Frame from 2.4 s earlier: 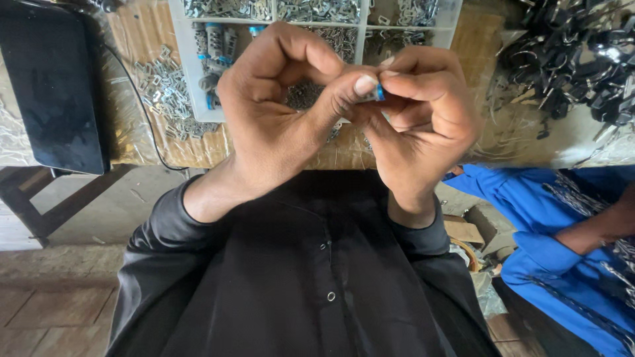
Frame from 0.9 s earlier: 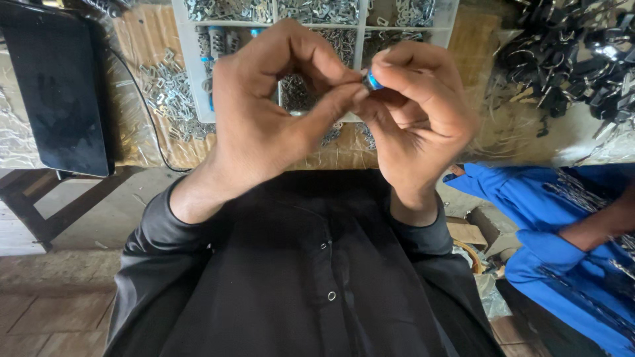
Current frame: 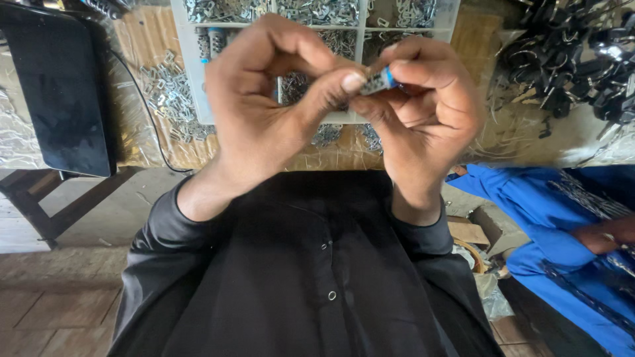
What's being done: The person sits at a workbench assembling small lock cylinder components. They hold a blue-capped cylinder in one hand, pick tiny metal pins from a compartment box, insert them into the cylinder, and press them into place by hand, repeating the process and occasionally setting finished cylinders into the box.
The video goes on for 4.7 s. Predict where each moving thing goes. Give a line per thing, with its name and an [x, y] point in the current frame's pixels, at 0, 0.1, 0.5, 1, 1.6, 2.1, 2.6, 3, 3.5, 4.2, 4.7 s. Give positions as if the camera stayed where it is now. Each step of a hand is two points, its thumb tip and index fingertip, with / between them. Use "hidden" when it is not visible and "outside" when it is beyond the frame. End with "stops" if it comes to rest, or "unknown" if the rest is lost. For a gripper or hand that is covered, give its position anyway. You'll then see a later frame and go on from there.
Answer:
blue-capped lock cylinder: [377, 82] [373, 90] [369, 95] [377, 77] [401, 160] [365, 216] [380, 194] [385, 189] [532, 201] [440, 198] [388, 226]
black-headed keys on a ring: hidden hidden hidden hidden hidden hidden hidden hidden [456, 164] [408, 157] [408, 157]
left hand: [353, 74]/[323, 57] [359, 79]/[329, 66] [353, 78]/[320, 71] [324, 67]/[319, 55] [347, 126]/[366, 95] outside [376, 54]/[400, 19] [267, 204]/[273, 192] [446, 189]/[474, 167] [300, 179]/[309, 175] [360, 174]/[368, 145]
right hand: [355, 98]/[394, 73] [354, 103]/[392, 81] [350, 108]/[390, 85] [354, 92]/[396, 66] [397, 175]/[419, 138] [362, 225]/[373, 208] [369, 206]/[387, 192] [375, 197]/[396, 180] [504, 203]/[557, 201] [419, 211]/[460, 188] [373, 241]/[396, 218]

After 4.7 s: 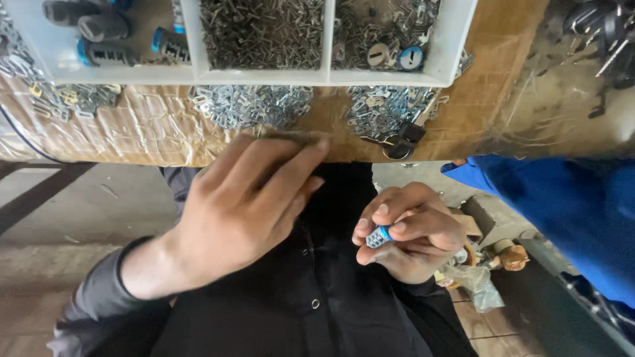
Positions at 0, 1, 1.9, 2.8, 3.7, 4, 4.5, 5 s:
blue-capped lock cylinder: [378, 237] [319, 213] [256, 207] [320, 209] [256, 219] [307, 216] [326, 233] [313, 216]
left hand: [338, 165]/[348, 121] [216, 182]/[221, 172] [178, 133]/[114, 79] [246, 193]/[246, 188] [244, 236]/[214, 207] [255, 193]/[266, 154] [258, 169]/[269, 155] [244, 167]/[250, 149]
right hand: [357, 257]/[390, 226] [314, 234]/[325, 192] [259, 232]/[260, 190] [314, 232]/[331, 189] [262, 241]/[263, 210] [306, 241]/[317, 199] [318, 257]/[334, 222] [310, 236]/[322, 197]

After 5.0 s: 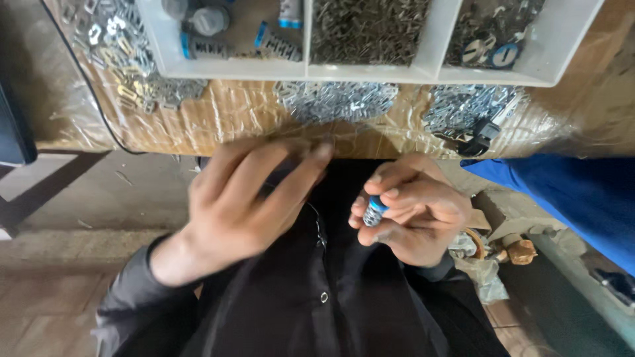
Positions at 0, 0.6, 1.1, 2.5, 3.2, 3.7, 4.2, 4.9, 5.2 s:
blue-capped lock cylinder: [374, 211] [366, 201] [383, 214] [376, 207] [445, 217] [414, 243] [350, 203] [303, 231] [331, 193]
left hand: [308, 161]/[322, 143] [343, 218]/[348, 204] [329, 151]/[339, 144] [330, 171]/[323, 171] [226, 231]/[230, 221] [309, 117]/[315, 92] [203, 204]/[200, 197] [296, 233]/[293, 215] [247, 145]/[215, 98]
right hand: [369, 230]/[386, 192] [360, 219]/[368, 182] [373, 236]/[392, 199] [363, 230]/[383, 188] [430, 239]/[472, 205] [395, 264]/[429, 234] [346, 228]/[357, 185] [311, 257]/[307, 217] [334, 222]/[337, 173]

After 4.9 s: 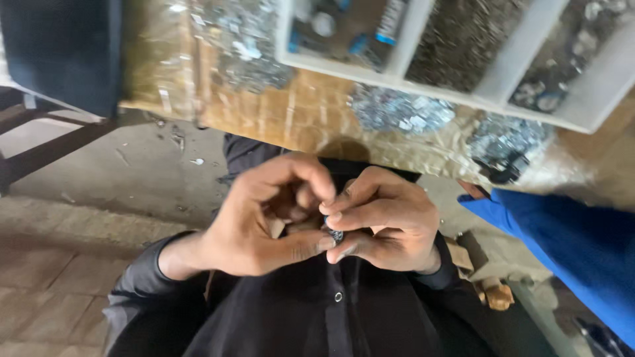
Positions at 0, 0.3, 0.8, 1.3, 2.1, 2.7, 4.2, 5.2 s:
blue-capped lock cylinder: [335, 230] [369, 199] [387, 208] [366, 191] [395, 210] [542, 231] [290, 128] [302, 157]
black-headed keys on a ring: [510, 168] [510, 168] [510, 168] [510, 168] [510, 168] [521, 163] [235, 182] [230, 187]
left hand: [331, 230]/[339, 211] [294, 142]/[285, 93] [294, 147]/[284, 96] [349, 208]/[345, 199] [397, 207]/[414, 211] [465, 187]/[500, 156] [262, 163]/[246, 150] [234, 175]/[243, 160]
right hand: [332, 258]/[338, 218] [367, 226]/[379, 181] [383, 233]/[405, 192] [363, 216]/[379, 177] [388, 228]/[404, 192] [538, 246]/[555, 231] [307, 129]/[290, 115] [294, 154]/[309, 135]

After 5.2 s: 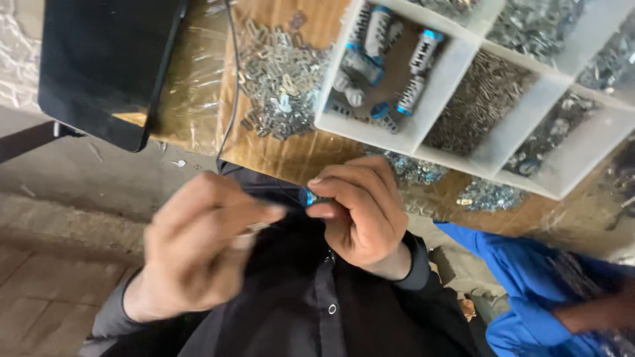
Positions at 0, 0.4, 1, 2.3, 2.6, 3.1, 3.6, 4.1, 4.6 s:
blue-capped lock cylinder: [313, 197] [374, 227] [417, 270] [567, 107] [562, 114] [546, 123] [550, 137] [544, 139] [554, 133]
left hand: [251, 213]/[264, 203] [326, 226]/[343, 220] [427, 309]/[437, 277] [452, 114]/[458, 103] [513, 140]/[534, 114] [528, 139]/[564, 114] [539, 135]/[551, 119] [536, 133]/[539, 96] [531, 132]/[524, 118]
right hand: [304, 193]/[321, 179] [370, 217]/[384, 211] [387, 254]/[417, 241] [593, 110]/[608, 80] [535, 125]/[586, 90] [526, 138]/[570, 102] [521, 149]/[559, 124] [515, 140]/[556, 114] [517, 140]/[568, 113]

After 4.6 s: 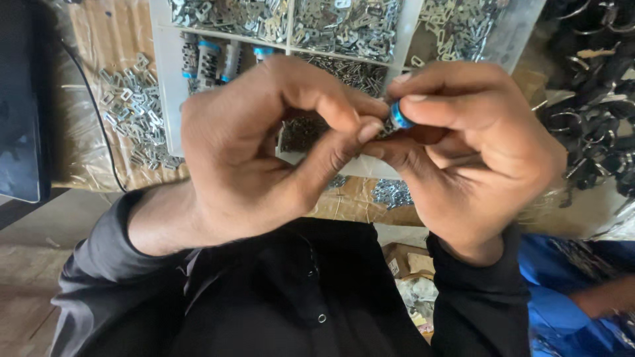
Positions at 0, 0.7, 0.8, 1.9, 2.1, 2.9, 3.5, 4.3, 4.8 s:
blue-capped lock cylinder: [394, 120] [416, 93] [416, 98] [409, 102] [419, 91] [388, 123] [412, 96] [411, 102] [395, 121]
left hand: [365, 123]/[343, 112] [359, 115]/[353, 99] [364, 126]/[354, 109] [383, 107]/[386, 75] [372, 96]/[362, 89] [363, 135]/[342, 126] [363, 114]/[363, 98] [357, 130]/[356, 115] [368, 128]/[357, 114]
right hand: [379, 131]/[409, 97] [396, 116]/[438, 58] [394, 116]/[436, 64] [397, 115]/[433, 69] [399, 115]/[447, 59] [386, 132]/[402, 111] [396, 116]/[437, 64] [399, 120]/[440, 70] [393, 125]/[418, 91]

